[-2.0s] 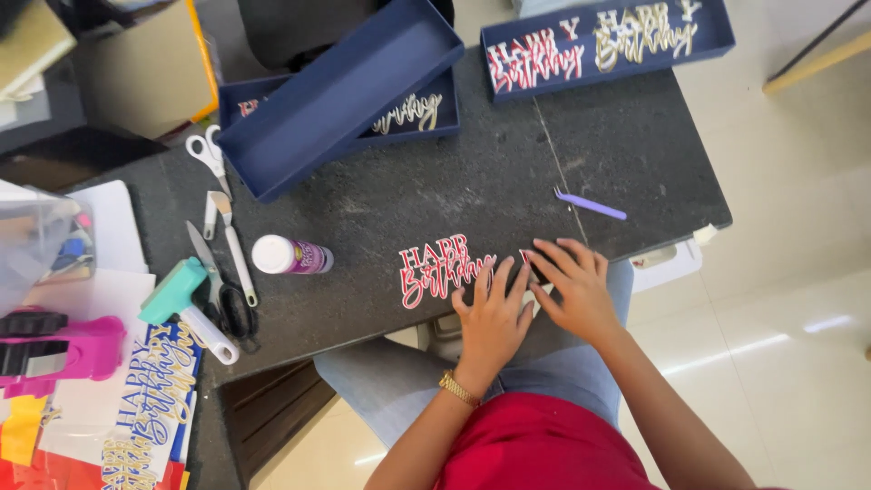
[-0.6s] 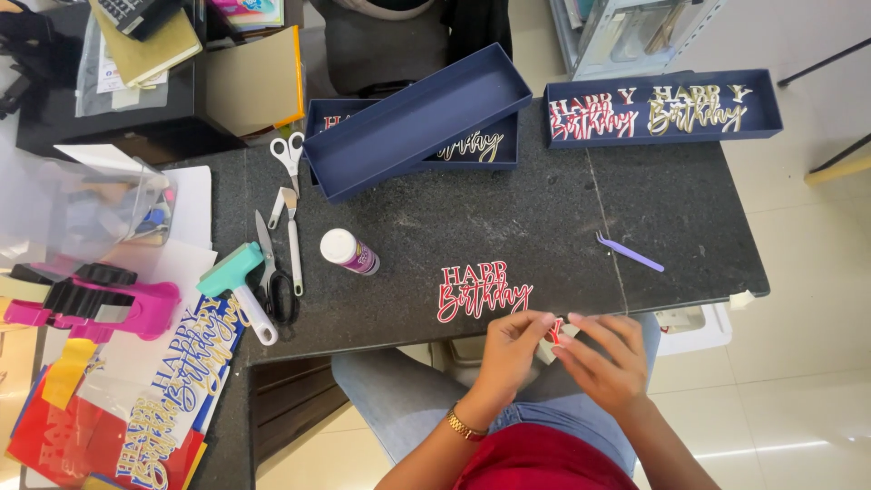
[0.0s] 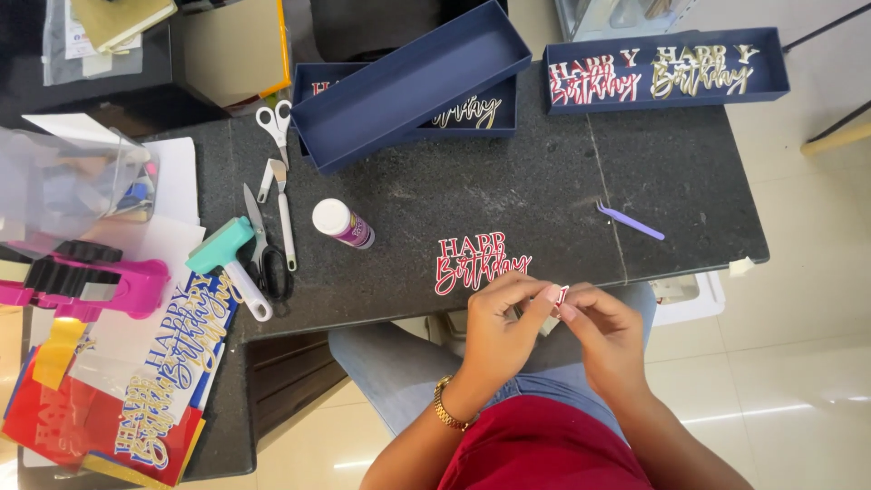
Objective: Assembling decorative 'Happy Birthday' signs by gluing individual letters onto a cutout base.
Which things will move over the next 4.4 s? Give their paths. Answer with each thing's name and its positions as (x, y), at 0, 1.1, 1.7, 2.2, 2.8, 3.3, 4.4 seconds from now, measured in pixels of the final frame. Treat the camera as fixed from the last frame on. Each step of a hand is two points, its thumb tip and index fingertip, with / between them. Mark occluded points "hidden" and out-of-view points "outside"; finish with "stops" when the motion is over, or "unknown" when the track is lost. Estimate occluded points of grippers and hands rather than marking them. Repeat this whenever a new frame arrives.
red and white Happy Birthday sign: (479, 261) (479, 261) (479, 261) (479, 261) (488, 277) (436, 201) (348, 122)
red and white letter Y: (559, 295) (566, 300) (562, 296) (558, 297) (596, 273) (609, 250) (392, 89)
left hand: (553, 289)/(562, 290) (558, 303)/(559, 300) (556, 299)/(553, 296) (566, 303)/(564, 297) (476, 311)/(474, 272) (394, 211)/(404, 207) (299, 158)/(277, 125)
right hand: (560, 306)/(562, 317) (564, 311)/(565, 322) (558, 311)/(558, 323) (547, 311)/(548, 323) (597, 286)/(596, 292) (613, 265)/(610, 269) (407, 103)/(412, 105)

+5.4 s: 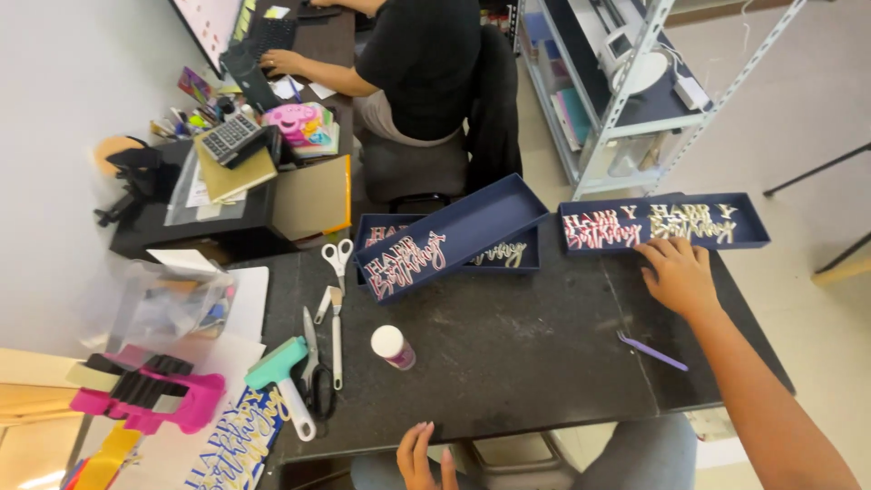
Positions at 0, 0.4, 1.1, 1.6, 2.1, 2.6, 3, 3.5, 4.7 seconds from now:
navy tray with gold sign: (661, 225) (665, 230) (615, 340) (613, 338) (609, 336) (615, 305) stops
white Happy Birthday cutout base: (600, 230) (600, 230) (600, 230) (600, 230) (552, 360) (602, 317) (555, 349) (480, 388) (482, 390)
red Birthday lettering cutout: (603, 235) (603, 235) (603, 235) (603, 235) (556, 365) (603, 322) (558, 355) (482, 393) (484, 397)
small white-backed letter Y: (629, 212) (629, 212) (629, 212) (629, 212) (629, 212) (629, 212) (629, 212) (629, 212) (589, 293)
left hand: (443, 441)/(430, 422) (459, 433)/(449, 412) (534, 410)/(514, 370) (538, 411)/(518, 372) (537, 408)/(516, 369) (543, 369)/(523, 335) (496, 367)/(501, 346) (468, 410)/(441, 380) (563, 310)/(562, 306)
right hand: (646, 261)/(637, 240) (654, 256)/(647, 253) (617, 385)/(604, 377) (583, 361)/(601, 343) (590, 358)/(601, 343) (637, 332)/(655, 327) (599, 357)/(615, 350) (549, 376)/(558, 368) (594, 298)/(600, 286)

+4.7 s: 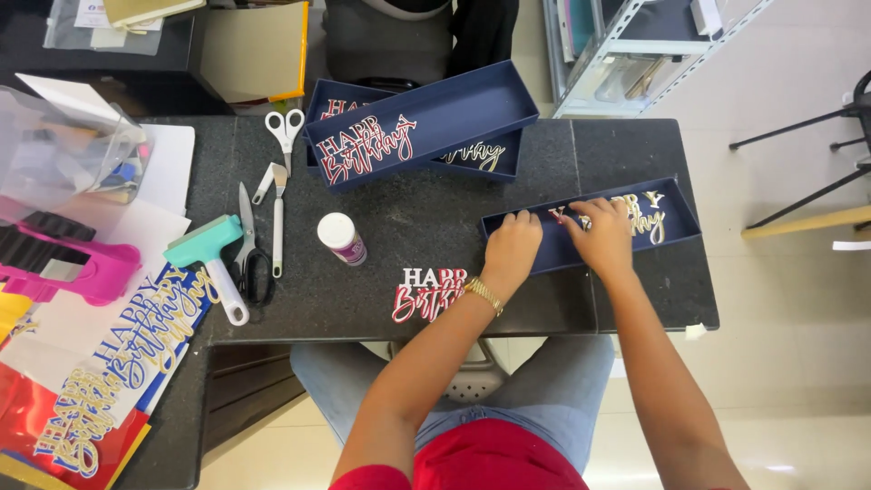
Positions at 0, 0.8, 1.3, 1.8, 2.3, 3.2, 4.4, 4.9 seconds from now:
navy tray with gold sign: (591, 227) (588, 227) (588, 229) (586, 229) (573, 229) (613, 177) stops
small white-backed letter Y: (559, 214) (553, 224) (580, 230) (492, 233) (444, 225) stops
small red letter H: hidden hidden hidden (453, 237) (421, 241) (461, 269) (461, 245) (460, 242)
small red letter A: hidden (534, 235) (535, 243) (449, 225) (416, 237) (448, 267) (408, 312) (471, 321)
left hand: (530, 228)/(530, 223) (538, 243)/(534, 222) (537, 249)/(537, 241) (452, 230)/(453, 218) (419, 236)/(421, 230) (447, 271)/(452, 260) (411, 319)/(411, 305) (461, 328)/(458, 312)
right hand: (563, 219)/(571, 208) (554, 228)/(559, 221) (576, 232)/(589, 228) (494, 236)/(505, 229) (458, 244)/(461, 235) (550, 235)/(544, 223) (471, 255)/(474, 249) (468, 318)/(469, 325)

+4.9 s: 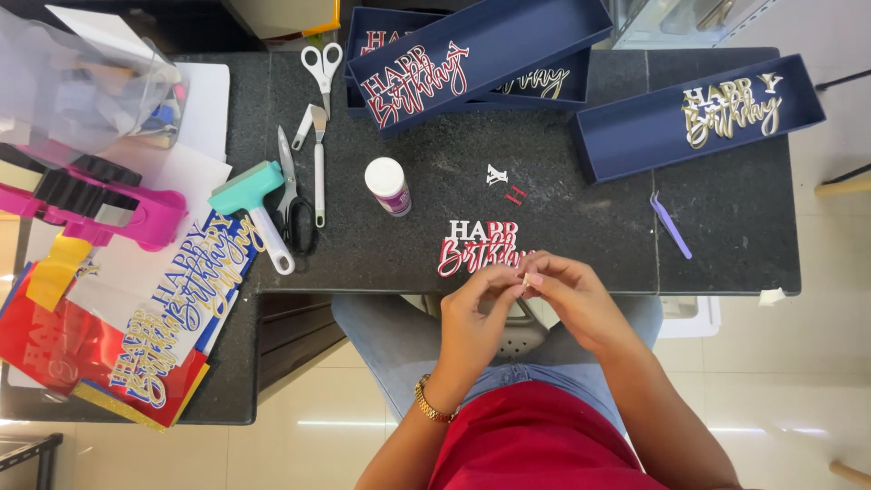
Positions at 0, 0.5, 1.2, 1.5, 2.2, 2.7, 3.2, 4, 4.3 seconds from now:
red Birthday lettering cutout: (487, 253) (487, 253) (487, 253) (487, 253) (487, 253) (484, 253) (524, 228) (605, 247) (582, 261)
small red letter A: (529, 279) (542, 316) (544, 305) (542, 311) (519, 171) stops
left hand: (520, 286)/(517, 269) (538, 317)/(541, 310) (547, 311)/(546, 297) (536, 313)/(535, 306) (500, 329)/(498, 327) (481, 311)/(483, 289) (473, 315)/(481, 298) (507, 303)/(484, 253) (537, 299)/(491, 247)
right hand: (525, 276)/(525, 283) (543, 312)/(544, 319) (544, 304)/(551, 316) (541, 311)/(549, 321) (505, 198)/(513, 195) (504, 262)/(501, 220) (561, 227)/(566, 210) (642, 249)/(651, 244) (621, 260)/(627, 251)

